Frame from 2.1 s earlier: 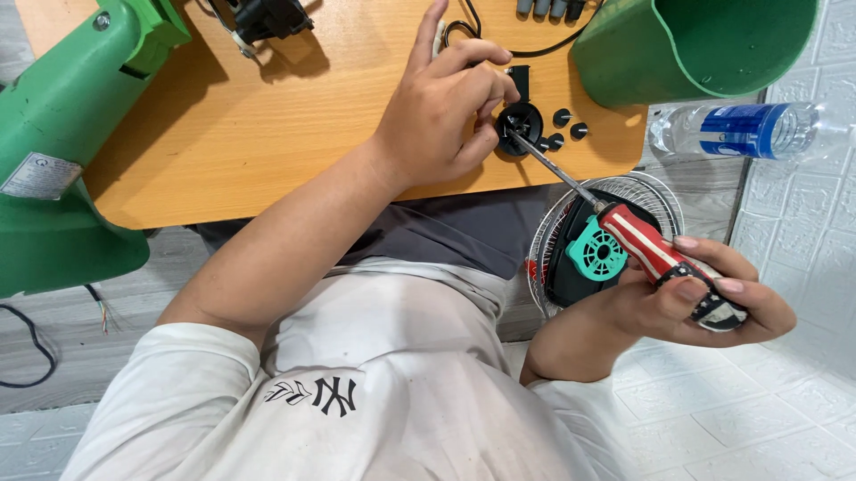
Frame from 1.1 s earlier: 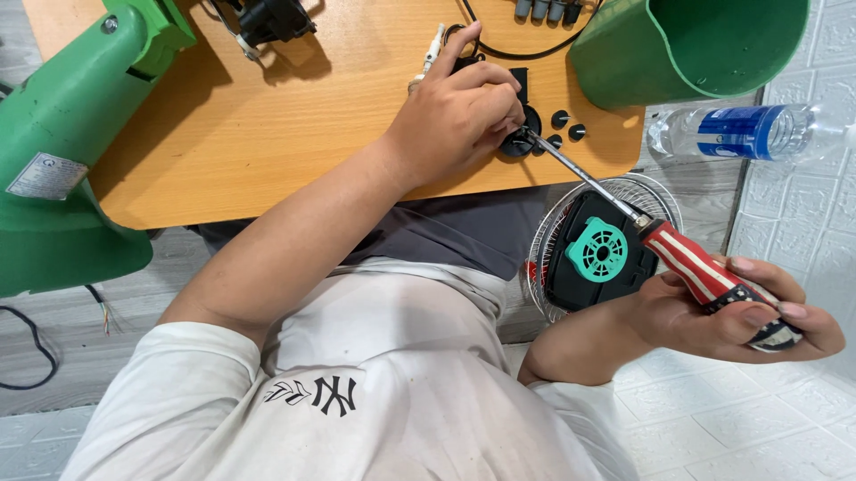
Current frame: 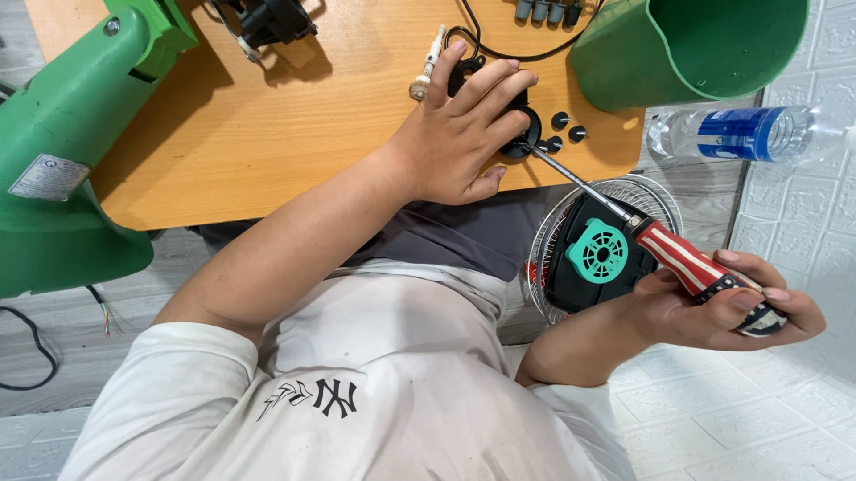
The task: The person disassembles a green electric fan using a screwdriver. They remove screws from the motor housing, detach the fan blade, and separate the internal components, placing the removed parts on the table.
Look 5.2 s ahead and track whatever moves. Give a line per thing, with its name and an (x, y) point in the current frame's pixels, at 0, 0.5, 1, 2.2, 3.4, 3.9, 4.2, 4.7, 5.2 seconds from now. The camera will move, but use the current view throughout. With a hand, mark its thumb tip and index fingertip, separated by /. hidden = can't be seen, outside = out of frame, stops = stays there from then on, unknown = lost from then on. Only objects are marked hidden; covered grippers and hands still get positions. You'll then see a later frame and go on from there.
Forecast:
screwdriver with stars-and-stripes handle: (642, 230) (567, 198) (453, 185) (468, 189) (586, 287) (573, 298) (562, 301) (573, 240) (593, 303)
green fan body with exposed motor: (74, 130) (74, 130) outside outside hidden hidden hidden hidden hidden
left hand: (497, 162)/(512, 122) (428, 106)/(415, 76) (205, 86)/(129, 17) outside (255, 121)/outside unknown
right hand: (758, 309)/(772, 291) (627, 266)/(655, 259) (506, 227)/(537, 219) (534, 235)/(556, 219) (685, 409)/(718, 382) (695, 443)/(734, 407) (681, 456)/(735, 430) (704, 375)/(741, 346) outside/(777, 436)

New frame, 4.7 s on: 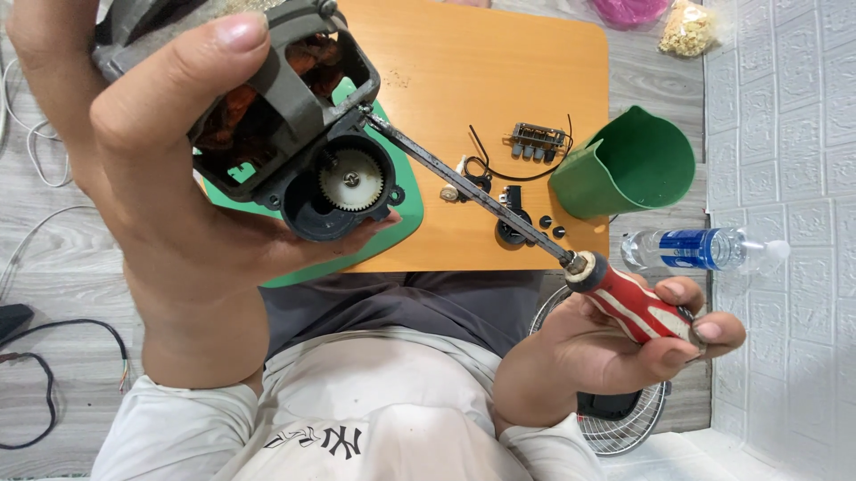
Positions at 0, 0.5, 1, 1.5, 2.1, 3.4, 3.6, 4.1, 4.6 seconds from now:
screwdriver with stars-and-stripes handle: (579, 267) (597, 313) (588, 295) (601, 277) (600, 291) (585, 328) (573, 332) (574, 330) (563, 341)
green fan body with exposed motor: (284, 114) (291, 110) (290, 106) (288, 121) (298, 121) (245, 115) (248, 104) (246, 99) (243, 98)
left hand: (443, 177)/(245, 62) (442, 143)/(280, 33) (424, 124)/(288, 20) (419, 137)/(287, 47) (425, 134)/(312, 48) (374, 149)/(248, 110) (363, 150)/(254, 123) (358, 153)/(250, 125) (359, 154)/(246, 127)
right hand: (681, 356)/(705, 338) (703, 434)/(744, 408) (651, 402)/(693, 416) (742, 444)/(804, 366) (687, 406)/(743, 416) (656, 425)/(716, 434) (624, 396)/(676, 392) (650, 371)/(701, 375) (616, 403)/(701, 372)

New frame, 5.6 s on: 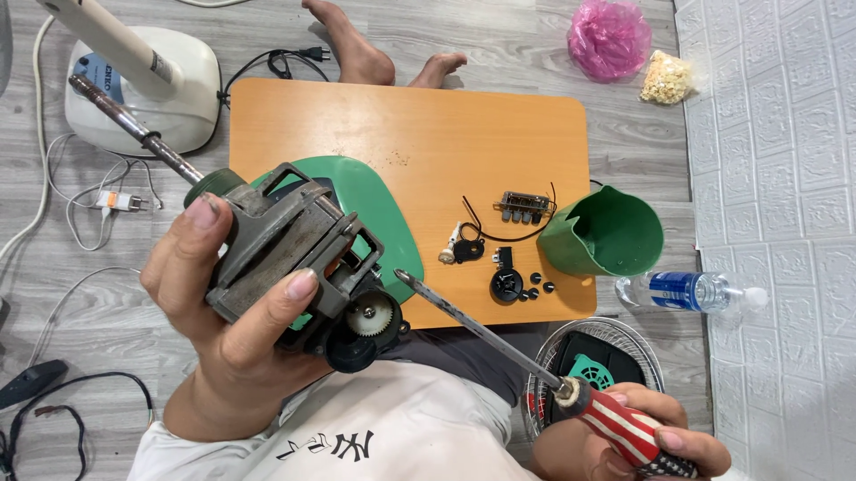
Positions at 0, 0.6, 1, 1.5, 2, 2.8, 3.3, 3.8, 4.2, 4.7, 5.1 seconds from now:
screwdriver with stars-and-stripes handle: (570, 393) (575, 387) (567, 388) (561, 397) (559, 398) (555, 417) (566, 403) (562, 402) (575, 399) (566, 390) (562, 397)
left hand: (387, 267)/(312, 279) (376, 273)/(302, 289) (383, 280)/(308, 291) (382, 283)/(313, 291) (368, 265)/(309, 290) (384, 266)/(309, 281) (371, 263)/(306, 282) stops
right hand: (615, 457)/(673, 432) (654, 451)/(678, 440) (647, 442)/(668, 445) (616, 453)/(666, 460) (614, 449)/(670, 465) (623, 472)/(630, 438) (606, 456)/(674, 450) (609, 458)/(676, 438) (627, 454)/(679, 457) (624, 452)/(672, 465) (640, 468)/(684, 439)

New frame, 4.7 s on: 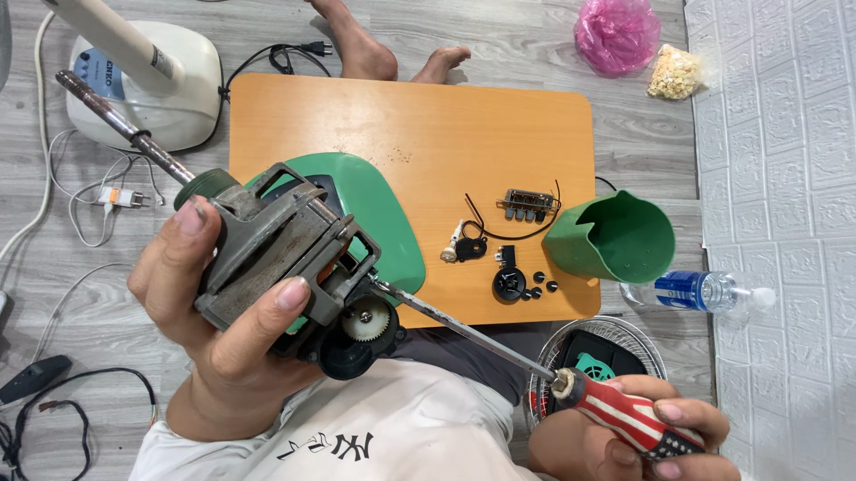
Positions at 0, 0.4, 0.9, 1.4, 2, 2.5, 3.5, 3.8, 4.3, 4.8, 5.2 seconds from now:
screwdriver with stars-and-stripes handle: (566, 386) (563, 393) (554, 368) (553, 392) (551, 379) (547, 392) (554, 387) (568, 392) (554, 385) stops
green fan body with exposed motor: (296, 247) (290, 238) (298, 226) (303, 230) (300, 228) (304, 228) (300, 234) (296, 237) (293, 243) stops
left hand: (370, 264)/(304, 287) (368, 262)/(299, 274) (392, 253)/(308, 253) (395, 254)/(313, 255) (381, 251)/(306, 257) (399, 261)/(311, 255) (386, 267)/(309, 270) (387, 271)/(304, 271) (379, 269)/(302, 279) (374, 266)/(300, 282) (373, 263)/(300, 284)
right hand: (624, 449)/(674, 462) (643, 464)/(687, 435) (644, 455)/(665, 419) (596, 467)/(658, 456) (616, 462)/(656, 440) (620, 461)/(651, 428) (594, 437)/(643, 471) (615, 454)/(661, 472) (611, 444)/(652, 458) (611, 443)/(651, 455) (615, 453)/(654, 464)

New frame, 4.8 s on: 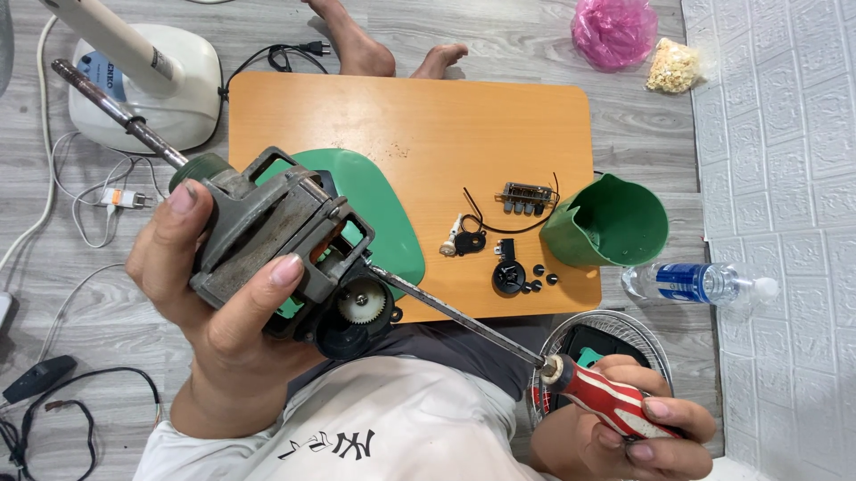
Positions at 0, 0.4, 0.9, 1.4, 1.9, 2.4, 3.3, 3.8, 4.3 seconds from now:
screwdriver with stars-and-stripes handle: (554, 371) (557, 377) (557, 367) (557, 356) (545, 368) (558, 373) (560, 363) (556, 402) (559, 384)
green fan body with exposed motor: (289, 230) (289, 231) (289, 231) (286, 231) (286, 232) (288, 232) (290, 232) (288, 228) (302, 218)
left hand: (373, 253)/(296, 265) (372, 250)/(297, 268) (368, 250)/(298, 268) (365, 250)/(293, 268) (368, 254)/(296, 270) (365, 253)/(297, 270) (368, 253)/(299, 270) (367, 247)/(298, 266) (389, 247)/(315, 252)
right hand: (612, 428)/(652, 440) (616, 438)/(655, 449) (615, 428)/(653, 440) (617, 421)/(652, 427) (605, 432)/(645, 448) (617, 438)/(656, 446) (621, 426)/(658, 432) (592, 461)/(677, 442) (616, 464)/(675, 440)

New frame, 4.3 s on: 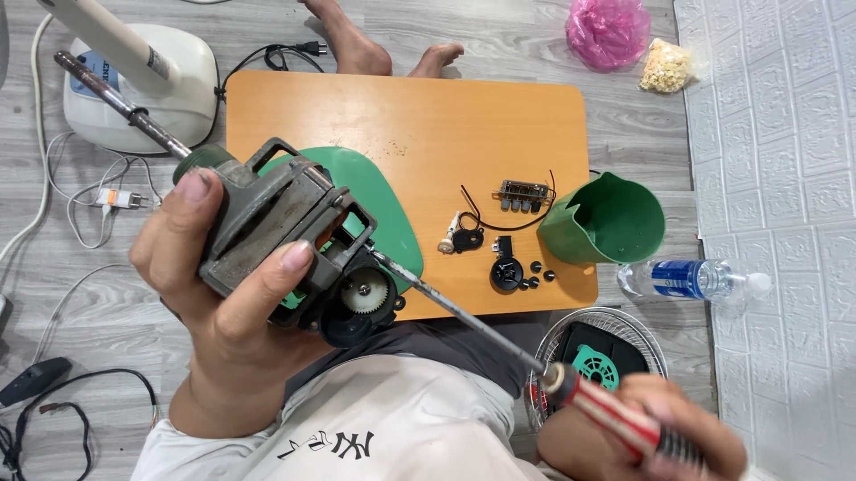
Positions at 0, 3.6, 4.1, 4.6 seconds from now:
screwdriver with stars-and-stripes handle: (556, 381) (527, 355) (518, 386) (515, 387)
green fan body with exposed motor: (296, 218) hidden hidden (318, 238)
right hand: (614, 460)/(671, 436) (585, 393)/(628, 391) (556, 445)/(615, 428) (584, 463)/(618, 432)

